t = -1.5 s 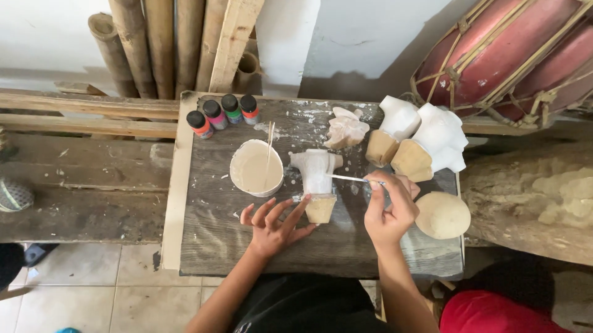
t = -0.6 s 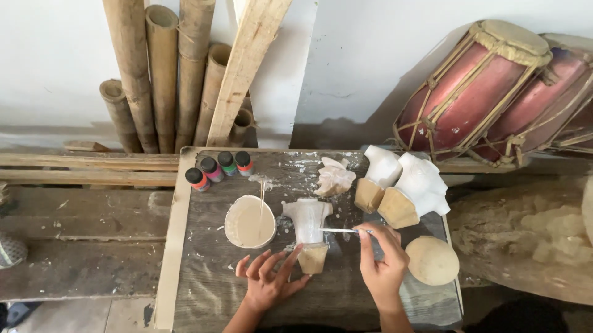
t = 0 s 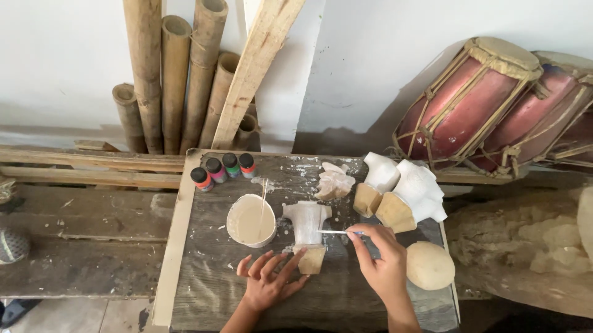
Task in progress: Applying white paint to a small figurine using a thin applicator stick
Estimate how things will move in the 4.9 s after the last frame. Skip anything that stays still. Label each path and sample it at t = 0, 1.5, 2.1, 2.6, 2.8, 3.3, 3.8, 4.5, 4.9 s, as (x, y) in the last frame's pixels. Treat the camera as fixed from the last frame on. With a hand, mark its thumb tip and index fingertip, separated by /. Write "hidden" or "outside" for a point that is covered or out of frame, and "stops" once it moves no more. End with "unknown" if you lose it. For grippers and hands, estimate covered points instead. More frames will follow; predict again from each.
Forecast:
thin blue and white paintbrush: (342, 232) (340, 239) (345, 236) (351, 239) (349, 234) (348, 233) (347, 230) (343, 231) (336, 235)
left hand: (311, 272)/(302, 253) (320, 276)/(306, 253) (319, 277)/(303, 252) (311, 279)/(313, 264) (310, 278)/(313, 265) stops
right hand: (351, 236)/(350, 232) (343, 242)/(341, 238) (356, 238)/(353, 235) (365, 235)/(362, 235) (362, 230)/(359, 229) (363, 228)/(360, 228) (359, 226)/(356, 227) (350, 227)/(347, 229) (340, 230)/(338, 232)

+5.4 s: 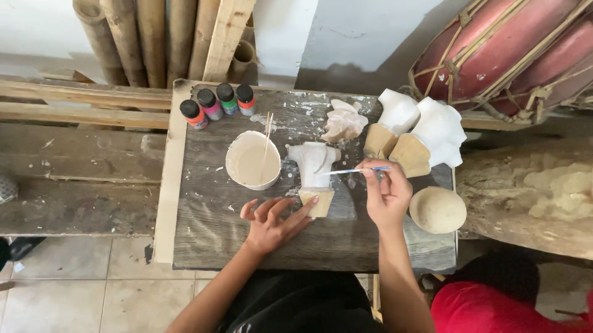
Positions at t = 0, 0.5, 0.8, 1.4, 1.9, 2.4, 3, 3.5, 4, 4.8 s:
left hand: (307, 216)/(316, 209) (308, 217)/(315, 209) (308, 217)/(315, 208) (308, 216)/(314, 206) (324, 218)/(329, 204) (321, 221)/(323, 206) (316, 216)/(322, 206) (316, 216)/(323, 206) (317, 216)/(324, 205) (316, 219)/(325, 210)
right hand: (366, 166)/(363, 167) (360, 168)/(359, 169) (354, 172)/(354, 173) (368, 170)/(366, 171) (374, 168)/(372, 167) (377, 165)/(375, 164) (380, 162)/(378, 161) (371, 161)/(371, 161) (372, 165)/(372, 164) (364, 168)/(363, 167)

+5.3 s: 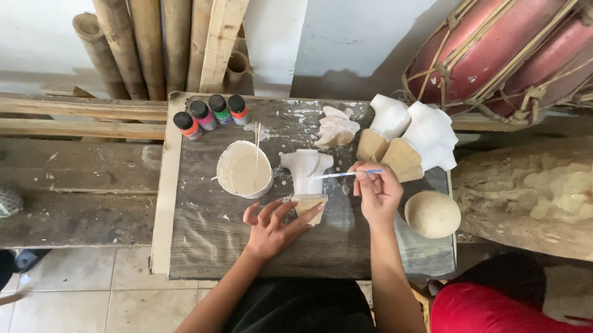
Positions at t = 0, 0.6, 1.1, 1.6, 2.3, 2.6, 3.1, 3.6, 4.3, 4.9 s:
thin blue and white paintbrush: (348, 174) (346, 161) (342, 165) (343, 165) (342, 169) (341, 167) (345, 156) (350, 152) (355, 166) (354, 169)
right hand: (359, 171)/(358, 169) (362, 158)/(360, 155) (353, 159)/(354, 157) (355, 160)/(354, 159) (353, 163)/(352, 163) (352, 162)/(352, 161) (357, 150)/(356, 149) (367, 147)/(365, 146) (373, 158)/(373, 160) (369, 162)/(368, 163)

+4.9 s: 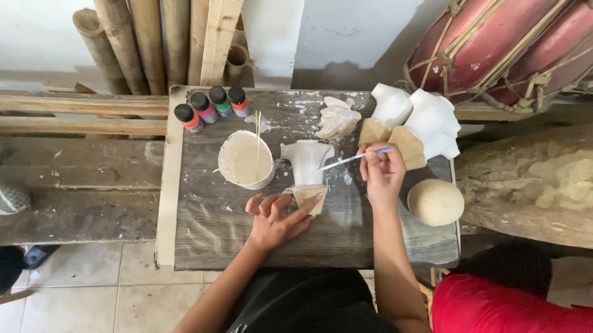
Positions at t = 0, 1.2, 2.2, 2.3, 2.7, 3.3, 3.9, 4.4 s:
thin blue and white paintbrush: (355, 158) (349, 155) (339, 139) (334, 144) (339, 143) (347, 132) (337, 137) (327, 143)
right hand: (370, 150)/(370, 152) (365, 151)/(361, 149) (355, 138)/(351, 137) (346, 141)/(343, 142) (350, 141)/(346, 140) (361, 126)/(359, 125) (350, 127)/(347, 127) (341, 140)/(334, 141)

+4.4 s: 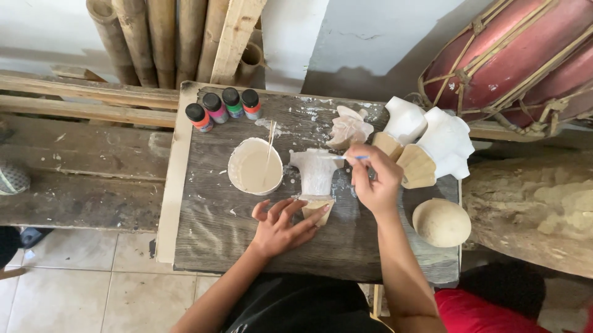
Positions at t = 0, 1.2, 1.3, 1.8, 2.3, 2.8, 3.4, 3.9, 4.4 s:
thin blue and white paintbrush: (341, 157) (341, 172) (342, 167) (356, 148) (362, 174) (358, 145) (363, 182) (363, 144) (362, 183)
right hand: (355, 155)/(348, 156) (348, 168)/(347, 169) (354, 161)/(352, 161) (374, 144)/(371, 146) (376, 171)/(373, 168) (378, 139)/(375, 142) (379, 180)/(375, 178) (380, 137)/(379, 141) (374, 185)/(369, 185)

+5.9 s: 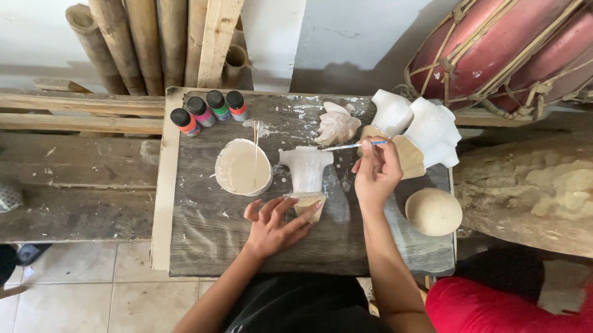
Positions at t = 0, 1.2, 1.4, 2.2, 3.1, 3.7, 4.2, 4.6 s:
thin blue and white paintbrush: (353, 145) (351, 161) (354, 166) (345, 151) (316, 151) (323, 141) (330, 164) (354, 174)
left hand: (308, 220)/(318, 213) (309, 221)/(317, 212) (309, 220)/(318, 212) (309, 220)/(316, 212) (306, 221)/(313, 209) (303, 223)/(305, 207) (304, 223)/(303, 208) (290, 216)/(260, 204)
right hand: (370, 143)/(367, 144) (365, 160)/(362, 158) (368, 164)/(366, 162) (359, 146)/(356, 146) (324, 143)/(321, 144) (338, 133)/(334, 131) (343, 160)/(342, 158) (372, 172)/(370, 172)

